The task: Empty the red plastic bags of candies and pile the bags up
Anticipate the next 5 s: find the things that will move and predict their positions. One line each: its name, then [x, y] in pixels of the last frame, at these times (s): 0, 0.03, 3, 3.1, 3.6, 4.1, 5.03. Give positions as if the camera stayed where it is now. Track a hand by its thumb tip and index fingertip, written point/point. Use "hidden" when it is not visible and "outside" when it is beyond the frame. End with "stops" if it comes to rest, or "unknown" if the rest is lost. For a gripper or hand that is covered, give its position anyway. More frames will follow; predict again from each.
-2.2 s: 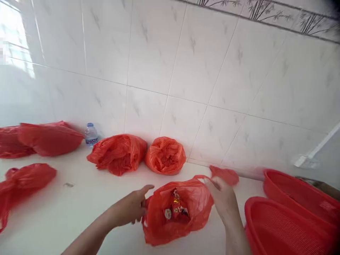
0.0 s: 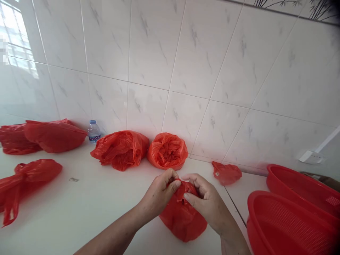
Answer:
red plastic bag of candies: [183, 216] [183, 216] [171, 195] [171, 196] [175, 194] [178, 194] [151, 203]
left hand: [179, 182]/[176, 187] [179, 182]/[176, 188] [166, 204]/[169, 206] [168, 206]/[168, 209] [165, 204]/[161, 207] [154, 184]/[149, 189] [150, 206]/[156, 201]
right hand: [186, 192]/[180, 181] [187, 190]/[181, 180] [174, 214]/[172, 207] [173, 215]/[171, 207] [193, 212]/[187, 205] [209, 198]/[205, 201] [200, 203]/[201, 196]

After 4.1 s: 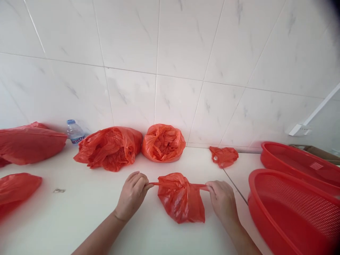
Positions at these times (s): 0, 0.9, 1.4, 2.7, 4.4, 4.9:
red plastic bag of candies: [181, 198] [150, 214] hidden [41, 203] stops
red plastic bag: [224, 157] [224, 157] [224, 157] [169, 211] hidden [180, 217]
left hand: [152, 182]/[148, 188] [151, 205]/[157, 199] unknown
right hand: [211, 186]/[207, 189] [202, 190]/[202, 183] [204, 174]/[208, 168] [168, 224]/[171, 205] unknown

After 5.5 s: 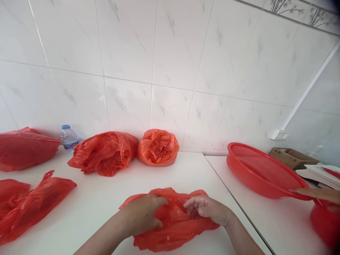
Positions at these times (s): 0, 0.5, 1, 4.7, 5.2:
red plastic bag: [171, 220] [170, 220] [171, 206] [181, 215] [179, 214]
left hand: [156, 222]/[170, 209] [156, 207]/[166, 192] [167, 240]/[175, 231] [157, 202]/[151, 185] [156, 202]/[152, 186]
right hand: [198, 212]/[185, 210] [181, 235]/[178, 221] [187, 190]/[185, 189] outside/[339, 187] outside

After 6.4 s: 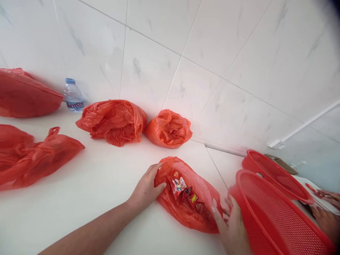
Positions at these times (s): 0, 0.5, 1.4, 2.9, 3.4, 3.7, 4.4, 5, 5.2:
red plastic bag: [187, 196] [194, 177] [194, 178] [191, 187] [195, 190] [195, 186] [190, 186] [191, 182] [191, 188]
left hand: [163, 181]/[164, 163] [159, 160]/[154, 141] [177, 132]/[173, 120] [183, 160]/[189, 164] [201, 176]/[202, 166] [187, 150]/[186, 157] [186, 157]/[185, 162] [191, 193]/[190, 199] [204, 185]/[205, 180]
right hand: [216, 206]/[226, 195] [242, 149]/[239, 146] [234, 142]/[220, 150] [201, 150]/[194, 163] [202, 150]/[189, 150] [208, 161]/[189, 157] [200, 161]/[190, 154] [193, 159]/[190, 156] [198, 157]/[192, 155]

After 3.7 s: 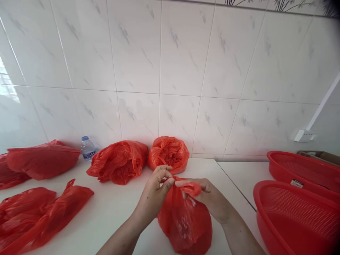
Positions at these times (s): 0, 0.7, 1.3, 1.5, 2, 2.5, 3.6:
red plastic bag: [186, 218] [185, 219] [195, 214] [195, 222] [179, 217] [62, 181] [72, 183]
left hand: [173, 177]/[173, 185] [175, 185]/[175, 190] [183, 228]/[178, 236] [189, 215]/[190, 209] [166, 228]/[176, 215] [56, 178]/[66, 169] [174, 148]/[172, 142]
right hand: [188, 186]/[175, 184] [190, 185]/[180, 179] [198, 183]/[195, 179] [201, 179]/[198, 177] [198, 184]/[196, 182] [196, 185]/[195, 183] [198, 183]/[194, 183]

